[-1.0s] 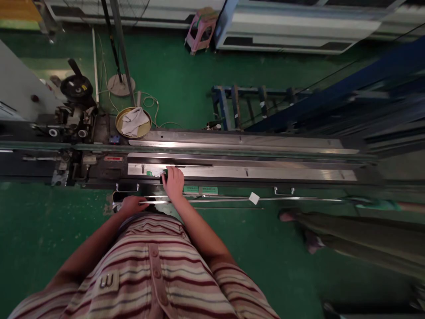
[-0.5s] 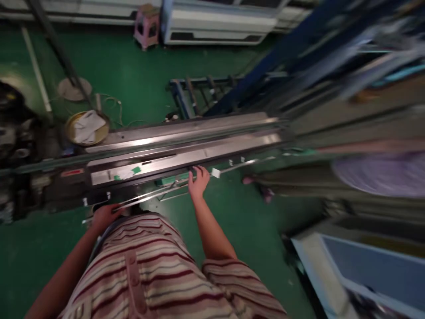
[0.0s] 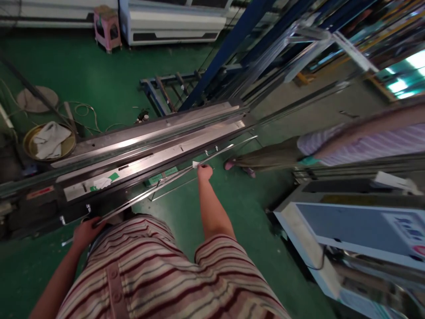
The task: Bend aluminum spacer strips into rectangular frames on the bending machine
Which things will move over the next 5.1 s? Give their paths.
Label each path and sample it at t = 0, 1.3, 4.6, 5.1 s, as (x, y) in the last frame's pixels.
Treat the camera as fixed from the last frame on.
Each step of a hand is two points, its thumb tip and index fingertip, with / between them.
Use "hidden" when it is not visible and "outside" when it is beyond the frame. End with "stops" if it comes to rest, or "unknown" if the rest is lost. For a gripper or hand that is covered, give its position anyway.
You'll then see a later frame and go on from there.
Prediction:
rectangular aluminum spacer frame: (179, 175) (175, 185) (184, 143) (148, 150)
small white paper label: (196, 165) (94, 179) (95, 175) (95, 175)
left hand: (105, 220)/(102, 220) (112, 227)/(112, 226) unknown
right hand: (199, 163)/(199, 166) (100, 176)/(101, 174) (170, 161)/(174, 151) (167, 145)/(166, 143)

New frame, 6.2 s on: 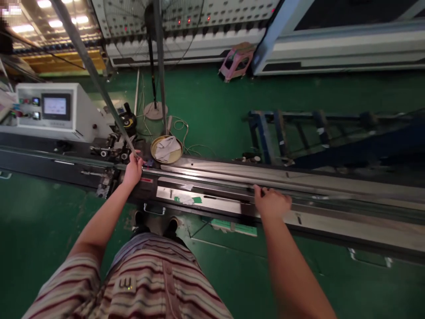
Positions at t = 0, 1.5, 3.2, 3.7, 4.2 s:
rectangular aluminum spacer frame: (219, 183) (110, 167) (294, 175) (249, 186) (179, 174)
right hand: (255, 187)/(263, 192) (142, 161)/(140, 164) (411, 167)/outside (293, 189)/(313, 196) (228, 179)/(236, 185)

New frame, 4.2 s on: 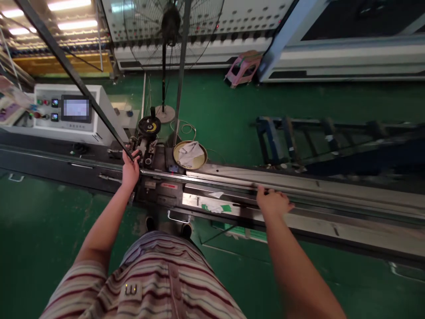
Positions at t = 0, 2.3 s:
rectangular aluminum spacer frame: (212, 182) (109, 169)
left hand: (137, 160)/(125, 147) (75, 221)/(73, 216)
right hand: (261, 187)/(268, 193) (139, 163)/(137, 167)

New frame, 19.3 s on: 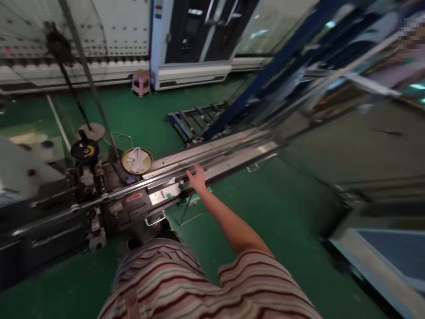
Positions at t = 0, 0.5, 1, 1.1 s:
rectangular aluminum spacer frame: (159, 178) (177, 170) (133, 190) (120, 196)
right hand: (188, 170)/(193, 164) (212, 147)/(210, 149) (168, 163)/(165, 166) (159, 167)/(156, 171)

